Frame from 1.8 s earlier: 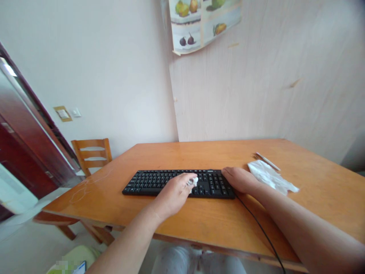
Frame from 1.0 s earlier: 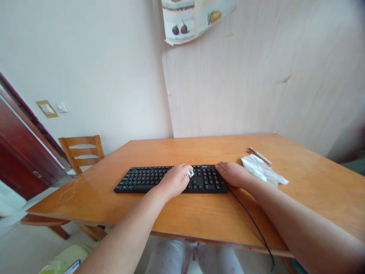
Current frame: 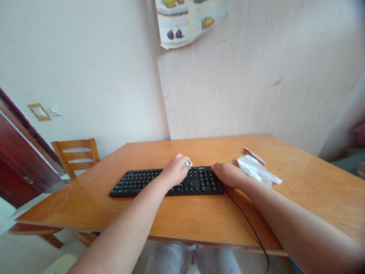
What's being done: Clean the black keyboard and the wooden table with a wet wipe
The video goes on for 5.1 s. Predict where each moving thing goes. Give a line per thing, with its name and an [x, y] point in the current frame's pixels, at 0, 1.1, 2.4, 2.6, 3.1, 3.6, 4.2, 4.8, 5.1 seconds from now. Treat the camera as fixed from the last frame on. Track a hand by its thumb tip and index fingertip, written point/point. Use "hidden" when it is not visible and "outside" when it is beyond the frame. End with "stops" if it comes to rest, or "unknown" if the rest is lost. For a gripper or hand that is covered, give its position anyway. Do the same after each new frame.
crumpled white wet wipe: [188, 164] [188, 169] [201, 198] [191, 169] [203, 172] [205, 190] [207, 164] [211, 183] [209, 177]
left hand: [186, 167]/[191, 166] [187, 172]/[194, 168] [195, 195]/[206, 194] [192, 173]/[198, 169] [201, 174]/[207, 174] [203, 191]/[211, 192] [207, 166]/[211, 165] [208, 184]/[216, 184] [208, 178]/[214, 177]

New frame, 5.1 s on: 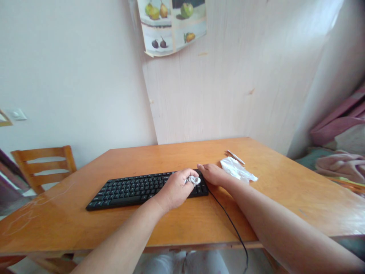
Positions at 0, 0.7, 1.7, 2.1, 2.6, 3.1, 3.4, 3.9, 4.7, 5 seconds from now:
crumpled white wet wipe: [194, 180] [201, 172] [170, 190] [105, 180] [107, 181] [114, 180] [116, 179] [126, 176] [160, 172] [171, 170]
left hand: [193, 182]/[199, 180] [201, 174]/[205, 176] [168, 193]/[175, 187] [109, 179]/[112, 176] [110, 181]/[113, 180] [116, 182]/[119, 181] [118, 181]/[121, 181] [127, 179]/[130, 179] [159, 174]/[163, 175] [170, 172]/[173, 174]
right hand: [198, 165]/[201, 176] [203, 157]/[200, 168] [201, 160]/[201, 169] [201, 161]/[201, 168] [201, 161]/[201, 168] [200, 162]/[201, 168] [200, 162]/[201, 168] [200, 161]/[201, 169] [199, 160]/[199, 169] [199, 160]/[198, 170]

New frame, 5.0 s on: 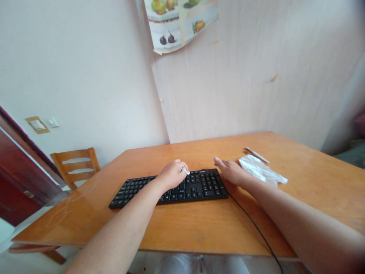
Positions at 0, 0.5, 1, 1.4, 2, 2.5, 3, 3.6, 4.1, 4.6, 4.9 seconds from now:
crumpled white wet wipe: [185, 170] [203, 168] [216, 165] [205, 165] [127, 177] [123, 185] [135, 181] [154, 179] [170, 176] [188, 174] [193, 172]
left hand: [185, 171]/[188, 173] [202, 170]/[205, 171] [216, 168]/[217, 170] [206, 163]/[209, 158] [130, 175]/[134, 173] [125, 185]/[127, 184] [136, 183]/[138, 183] [153, 180]/[157, 181] [170, 178]/[173, 179] [188, 176]/[191, 176] [194, 175]/[196, 175]

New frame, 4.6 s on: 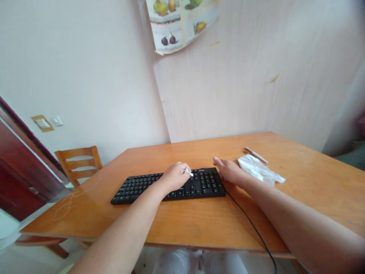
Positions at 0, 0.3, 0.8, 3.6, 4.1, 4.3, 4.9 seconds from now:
crumpled white wet wipe: [188, 172] [193, 171] [205, 169] [130, 183] [140, 182] [146, 182] [170, 181]
left hand: [187, 174]/[190, 175] [193, 173]/[195, 174] [204, 171]/[207, 172] [129, 185]/[133, 184] [138, 184]/[142, 183] [144, 183]/[148, 183] [166, 181]/[168, 180]

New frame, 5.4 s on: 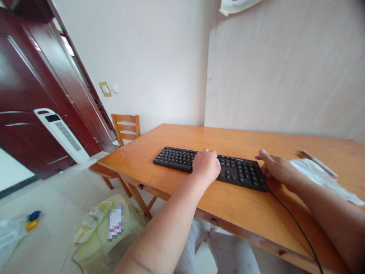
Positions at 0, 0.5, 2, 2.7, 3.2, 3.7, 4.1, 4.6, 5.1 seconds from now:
crumpled white wet wipe: [218, 162] [232, 164] [179, 148] [157, 151] [158, 154] [162, 153] [169, 155] [181, 156] [190, 160]
left hand: [214, 160]/[214, 160] [227, 164]/[228, 164] [182, 146]/[183, 143] [156, 153]/[157, 155] [156, 156]/[156, 159] [160, 157]/[159, 159] [168, 157]/[167, 160] [179, 159]/[177, 161] [189, 162]/[186, 162]

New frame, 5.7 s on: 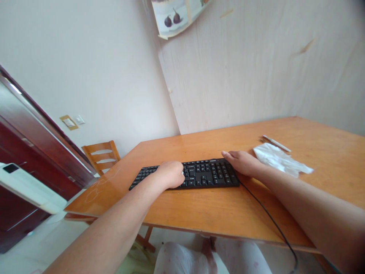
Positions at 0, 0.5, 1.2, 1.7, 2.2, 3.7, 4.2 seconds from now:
crumpled white wet wipe: [183, 174] [187, 167] [191, 158] [196, 159] [194, 165] [185, 187] [185, 171]
left hand: [181, 176]/[180, 179] [186, 176]/[185, 178] [195, 155]/[196, 153] [198, 162]/[200, 162] [197, 170]/[198, 171] [185, 189]/[190, 190] [188, 173]/[191, 171]

